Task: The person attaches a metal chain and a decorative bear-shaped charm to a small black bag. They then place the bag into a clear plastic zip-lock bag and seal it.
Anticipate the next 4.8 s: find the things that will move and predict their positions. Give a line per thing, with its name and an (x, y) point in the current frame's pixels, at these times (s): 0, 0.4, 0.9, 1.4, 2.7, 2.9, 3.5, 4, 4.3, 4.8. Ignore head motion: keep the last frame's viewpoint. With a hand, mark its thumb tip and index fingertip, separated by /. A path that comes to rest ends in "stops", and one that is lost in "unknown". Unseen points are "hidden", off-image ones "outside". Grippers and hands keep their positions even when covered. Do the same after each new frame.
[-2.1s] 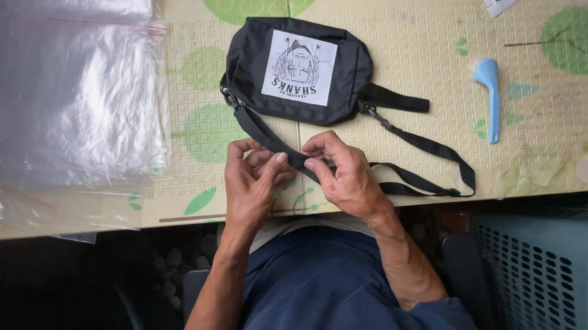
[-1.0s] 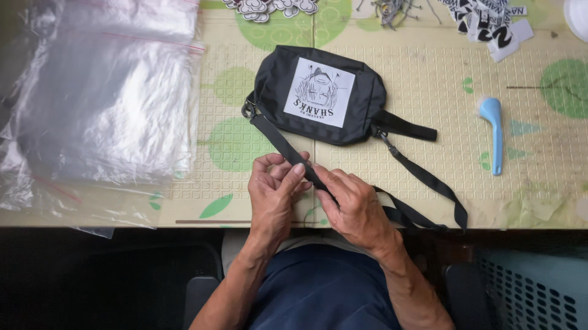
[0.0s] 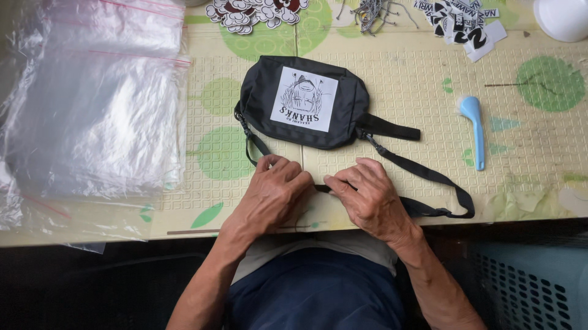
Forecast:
small black bag with white patch and strap: (304, 101) (304, 102) (307, 99) (316, 99) (316, 94) stops
left hand: (306, 187)/(304, 186) (294, 180)/(305, 181) (290, 172)/(298, 171) (311, 167)/(312, 156) (315, 154)/(304, 150) (314, 151)/(305, 148) (315, 154)/(306, 149) (318, 151)/(307, 153) (315, 151)/(307, 153) (317, 141)/(308, 148)
right hand: (329, 186)/(329, 183) (330, 184)/(332, 179) (330, 135)/(335, 136) (357, 127)/(366, 116) (329, 127)/(340, 121) (329, 124)/(341, 111) (335, 152)/(319, 126) (334, 177)/(326, 154) (370, 120)/(367, 116) (373, 143)/(374, 122)

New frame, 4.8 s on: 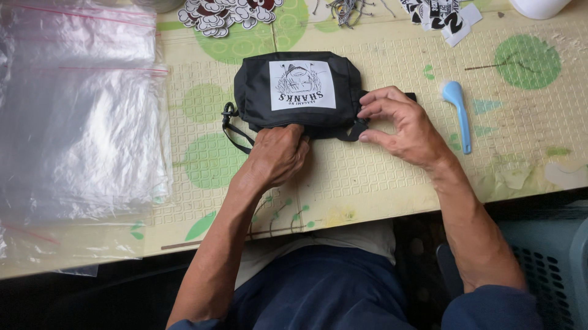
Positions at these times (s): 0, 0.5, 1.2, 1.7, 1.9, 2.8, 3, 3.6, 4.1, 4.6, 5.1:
left hand: (305, 141)/(296, 148) (310, 135)/(299, 145) (311, 140)/(303, 143) (319, 129)/(314, 129) (322, 132)/(317, 132) (334, 141)/(334, 141) (339, 136)/(338, 140) (243, 124)/(263, 107) (264, 103)/(254, 104) (245, 60)/(216, 89) (237, 58)/(218, 94)
right hand: (360, 137)/(359, 117) (356, 136)/(352, 132) (353, 109)/(352, 102) (342, 120)/(327, 75) (342, 116)/(322, 80) (341, 105)/(326, 97) (334, 109)/(323, 94) (312, 120)/(315, 106) (259, 113)/(261, 120) (244, 96)/(248, 105) (258, 113)/(239, 103)

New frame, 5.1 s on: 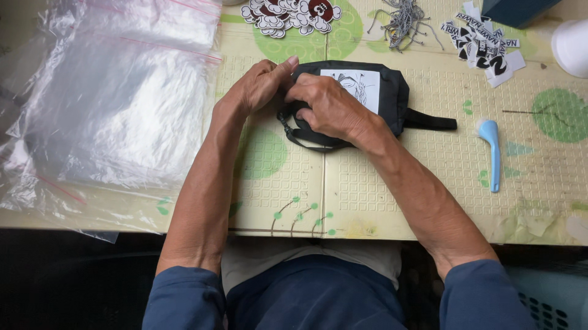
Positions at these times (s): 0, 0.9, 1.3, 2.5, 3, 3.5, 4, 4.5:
small black bag with white patch and strap: (346, 104) (345, 102) (346, 102) (355, 93) (357, 97) (356, 97) (356, 98) (361, 98)
left hand: (299, 58)/(272, 89) (297, 59)/(273, 89) (298, 60)/(294, 101) (315, 113)/(315, 107) (319, 108)/(314, 111) (320, 116)/(318, 114) (317, 116)/(315, 112) (340, 108)/(330, 120)
right hand: (302, 114)/(287, 101) (299, 110)/(303, 113) (303, 119)/(299, 124) (372, 132)/(374, 135) (335, 125)/(345, 130) (329, 123)/(339, 129) (361, 133)/(372, 139) (365, 148)/(368, 146)

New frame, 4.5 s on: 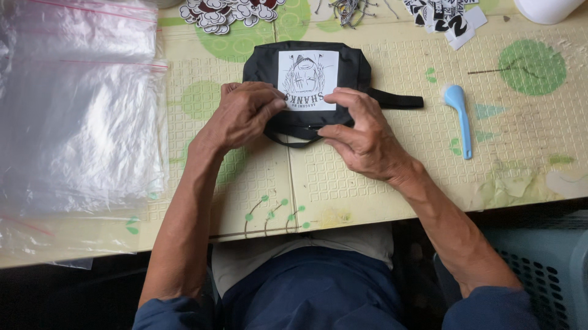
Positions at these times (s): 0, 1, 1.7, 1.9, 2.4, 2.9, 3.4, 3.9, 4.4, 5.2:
left hand: (287, 100)/(283, 114) (281, 112)/(278, 110) (274, 103)/(272, 110) (276, 105)/(273, 109) (296, 120)/(299, 115) (299, 120)/(298, 116) (299, 122)/(304, 116) (299, 121)/(301, 120) (305, 127)/(309, 116) (308, 115)/(309, 115)
right hand: (322, 137)/(324, 135) (327, 132)/(336, 128) (299, 133)/(311, 130) (333, 125)/(341, 121) (339, 114)/(346, 118) (345, 107)/(356, 110) (350, 83)/(341, 66) (348, 72)/(343, 69) (349, 120)/(346, 112) (332, 112)/(345, 122)

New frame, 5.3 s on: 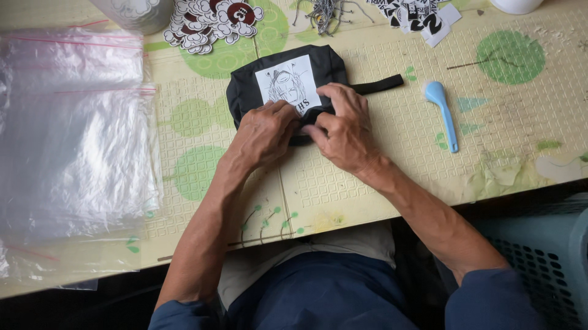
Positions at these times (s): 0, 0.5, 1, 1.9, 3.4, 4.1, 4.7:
small black bag with white patch and strap: (288, 93) (287, 94) (288, 91) (288, 97) (290, 106) stops
left hand: (292, 122)/(292, 123) (295, 126)/(295, 125) (297, 131)/(296, 132) (314, 132)/(310, 131) (307, 137)/(280, 88) (324, 136)/(302, 73) (320, 112)/(303, 77)
right hand: (306, 127)/(321, 130) (306, 126)/(315, 128) (318, 124)/(325, 129) (338, 123)/(341, 128) (290, 122)/(292, 80) (321, 75)/(313, 70) (307, 37)/(329, 28)

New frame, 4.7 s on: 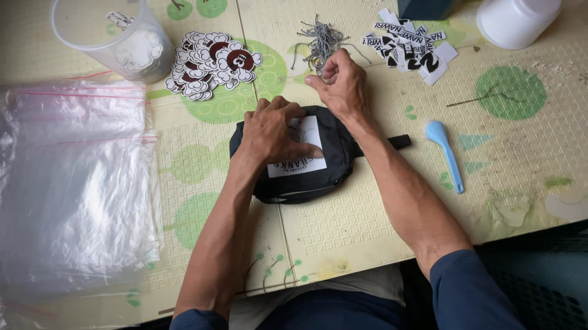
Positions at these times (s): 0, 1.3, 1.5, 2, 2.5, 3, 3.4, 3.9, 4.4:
metal ball chain: (322, 71) (298, 121) (298, 108) (285, 103) (285, 101) (279, 99) (276, 99) (274, 104) (274, 107)
left hand: (321, 157)/(302, 120) (300, 108)/(292, 100) (294, 97)/(299, 92) (279, 84)/(278, 84) (277, 86)/(266, 79) (266, 89)/(270, 80) (266, 86)/(258, 77) (262, 92)/(257, 80) (264, 100)/(256, 76)
right hand: (305, 80)/(328, 72) (296, 99)/(308, 89) (292, 93)/(304, 89) (285, 106)/(294, 100) (286, 110)/(292, 106) (285, 111)/(295, 106) (285, 118)/(294, 110) (287, 122)/(292, 111) (287, 123)/(287, 118)

